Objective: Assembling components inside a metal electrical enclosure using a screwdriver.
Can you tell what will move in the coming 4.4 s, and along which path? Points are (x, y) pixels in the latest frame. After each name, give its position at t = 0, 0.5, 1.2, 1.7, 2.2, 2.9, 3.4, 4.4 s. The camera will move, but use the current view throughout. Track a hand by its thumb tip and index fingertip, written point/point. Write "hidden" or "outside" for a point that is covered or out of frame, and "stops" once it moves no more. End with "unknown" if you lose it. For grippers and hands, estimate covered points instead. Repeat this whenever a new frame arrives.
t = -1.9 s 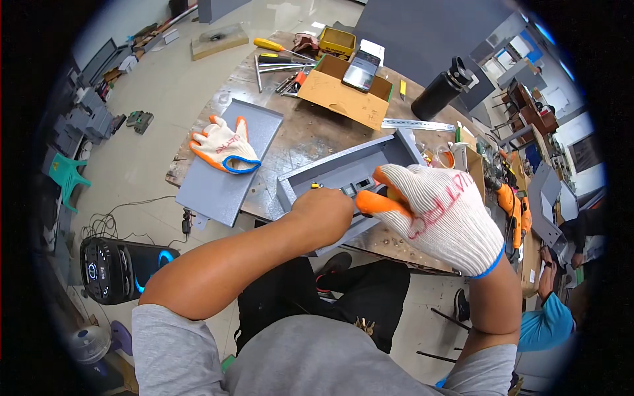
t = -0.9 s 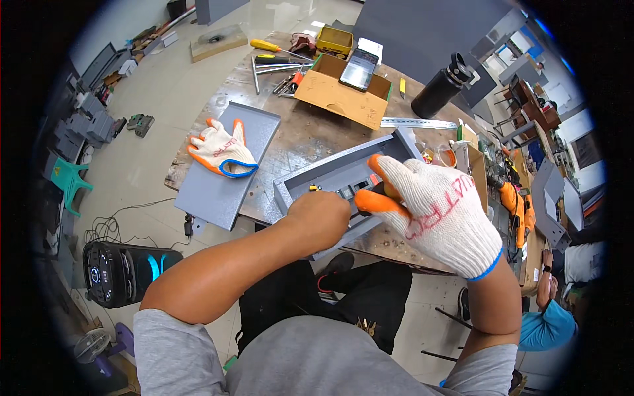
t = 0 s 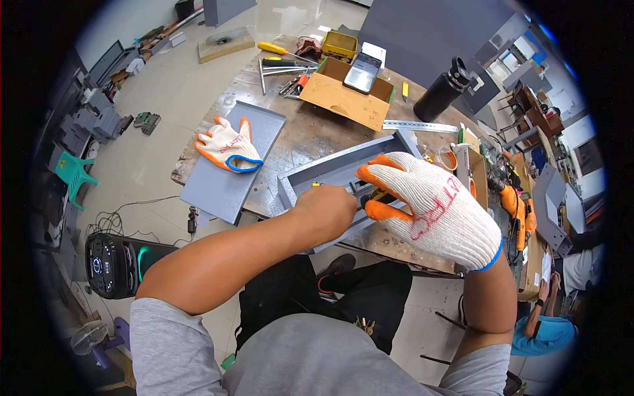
black and yellow screwdriver: (374, 199) (376, 196) (358, 185) (358, 192) (362, 185) (365, 186) (360, 197) (357, 194)
left hand: (343, 212)/(342, 216) (344, 209)/(340, 209) (332, 214)/(327, 210) (332, 215)/(325, 209) (331, 215)/(325, 211) (331, 213)/(328, 212) (335, 218)/(329, 215) (335, 215)/(327, 212)
right hand: (377, 213)/(369, 176) (382, 207)/(372, 172) (367, 200)/(356, 161) (364, 204)/(357, 163) (360, 202)/(355, 160) (364, 204)/(362, 163) (370, 210)/(362, 161) (358, 207)/(353, 164)

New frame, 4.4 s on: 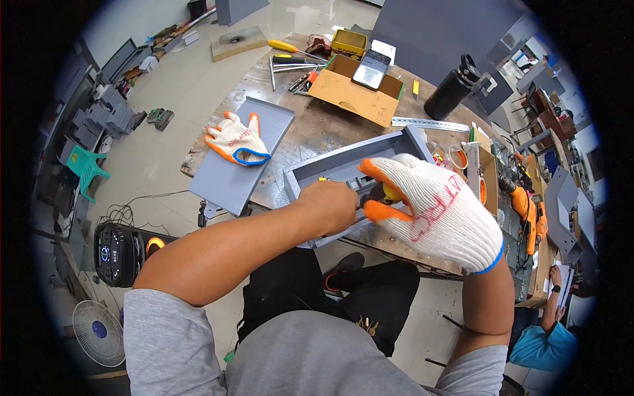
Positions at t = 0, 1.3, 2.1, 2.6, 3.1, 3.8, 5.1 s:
black and yellow screwdriver: (377, 194) (392, 199) (389, 201) (387, 197) (377, 191) (391, 194) (383, 202)
left hand: (351, 214)/(343, 211) (342, 227)/(341, 225) unknown
right hand: (379, 207)/(373, 165) (394, 218)/(391, 173) (399, 214)/(398, 175) (398, 211)/(395, 171) (382, 205)/(376, 166) (385, 210)/(387, 166) (395, 218)/(388, 180)

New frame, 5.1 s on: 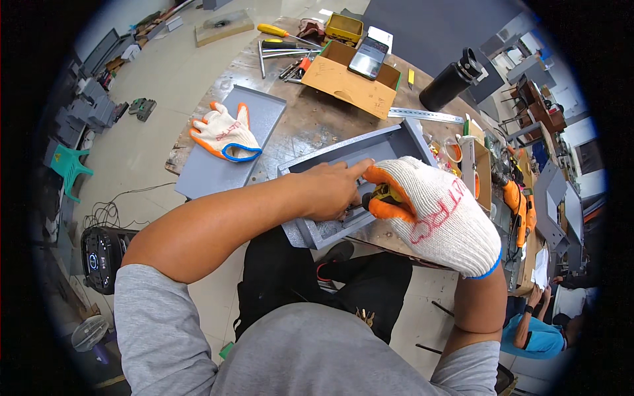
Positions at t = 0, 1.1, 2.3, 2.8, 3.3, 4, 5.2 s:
black and yellow screwdriver: (377, 196) (377, 184) (365, 180) (373, 177) (373, 192) (372, 185) (359, 165)
left hand: (340, 213)/(354, 207) (353, 205)/(349, 195) (340, 200)/(346, 181) (343, 204)/(349, 188) (345, 203)/(350, 184) (347, 199)/(350, 180) (335, 195)/(344, 175)
right hand: (389, 211)/(382, 174) (382, 204)/(381, 166) (370, 201)/(364, 158) (372, 198)/(369, 162) (380, 205)/(379, 173) (387, 196)/(378, 155) (358, 179)/(359, 150)

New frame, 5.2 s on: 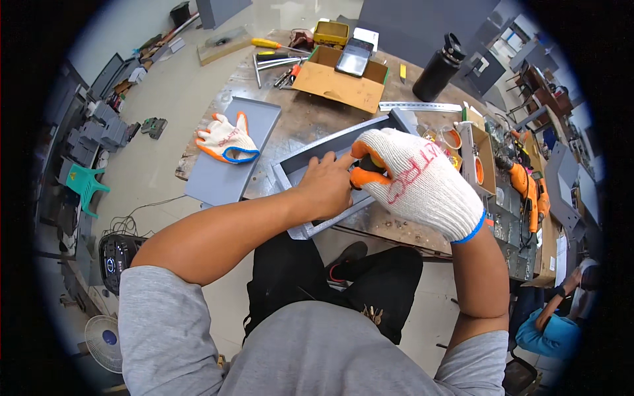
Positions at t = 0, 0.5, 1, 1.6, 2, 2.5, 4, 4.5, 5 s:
black and yellow screwdriver: (367, 166) (477, 195) (424, 221) (378, 198) (372, 200) (467, 184) (459, 235) (421, 236) (412, 221)
left hand: (350, 200)/(357, 179) (366, 198)/(365, 192) (347, 229)/(352, 217) (346, 216)/(344, 214) (344, 216)/(342, 213) (344, 208)/(345, 194) (353, 222)/(367, 212) (351, 220)/(354, 218) (357, 219)/(364, 217)
right hand: (367, 179)/(365, 151) (496, 199)/(505, 167) (432, 231)/(440, 200) (394, 224)/(368, 170) (385, 226)/(365, 178) (488, 190)/(496, 153) (501, 244)/(494, 221) (427, 241)/(444, 212) (406, 227)/(426, 196)

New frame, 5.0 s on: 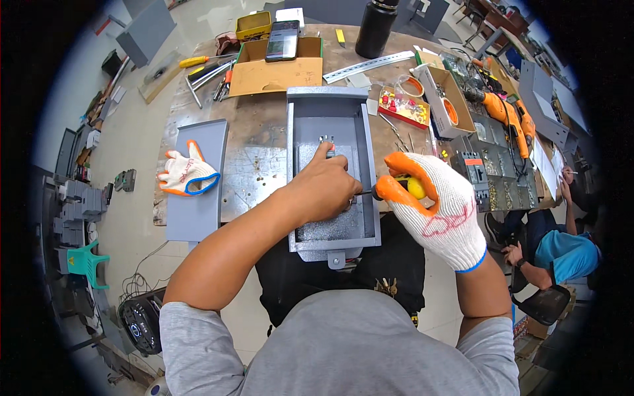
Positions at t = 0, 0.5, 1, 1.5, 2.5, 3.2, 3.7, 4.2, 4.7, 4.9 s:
black and yellow screwdriver: (391, 189) (377, 178) (369, 169) (361, 164) (354, 163) (351, 148) (344, 153) (353, 147) (360, 167) (359, 174)
left hand: (344, 200)/(350, 195) (342, 202)/(349, 194) (343, 197)/(346, 187) (339, 200)/(358, 183) (350, 197)/(361, 164) (329, 190)/(355, 168) (330, 186)/(345, 173) (341, 189)/(343, 172) (337, 200)/(351, 183) (342, 202)/(344, 189)
right hand: (388, 196)/(397, 161) (369, 192)/(379, 161) (363, 188)/(362, 155) (346, 182)/(360, 155) (352, 179)/(344, 152) (346, 166)/(343, 133) (344, 169)/(336, 127) (361, 167)/(337, 125) (368, 190)/(355, 142) (369, 197)/(357, 148)

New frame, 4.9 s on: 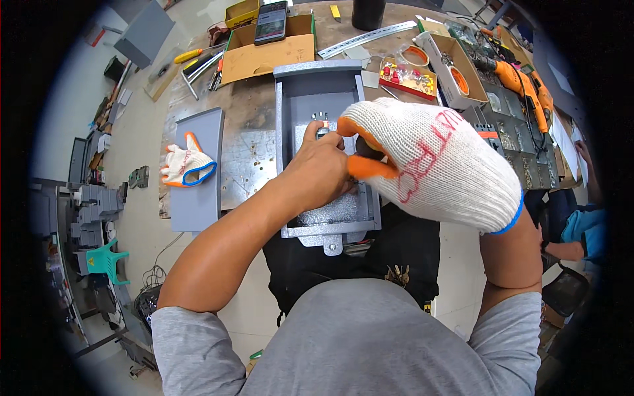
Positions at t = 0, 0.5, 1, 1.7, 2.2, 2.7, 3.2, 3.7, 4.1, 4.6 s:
grey metal enclosure with circuit breaker: (326, 151) (326, 151) (326, 151) (336, 152) (345, 153) (368, 151) (357, 144) (353, 150) (330, 152) (280, 171)
black and yellow screwdriver: (366, 149) (370, 135) (441, 137) (471, 153) (441, 164) (463, 151) (513, 126) (459, 175) (454, 179) (485, 204)
left hand: (356, 180)/(357, 166) (351, 182)/(347, 168) (333, 158)/(343, 140) (312, 153)/(291, 115) (317, 153)/(294, 119) (344, 157)/(324, 124) (327, 141)/(333, 105) (327, 137)/(339, 106) (303, 134)/(317, 112) (240, 149)/(243, 139)
right hand: (380, 173)/(361, 121) (367, 152)/(365, 115) (445, 140)/(453, 102) (509, 159)/(507, 130) (459, 171)/(461, 142) (483, 158)/(484, 137) (535, 152)/(521, 117) (484, 194)/(464, 156) (467, 212)/(444, 172) (489, 218)/(475, 197)

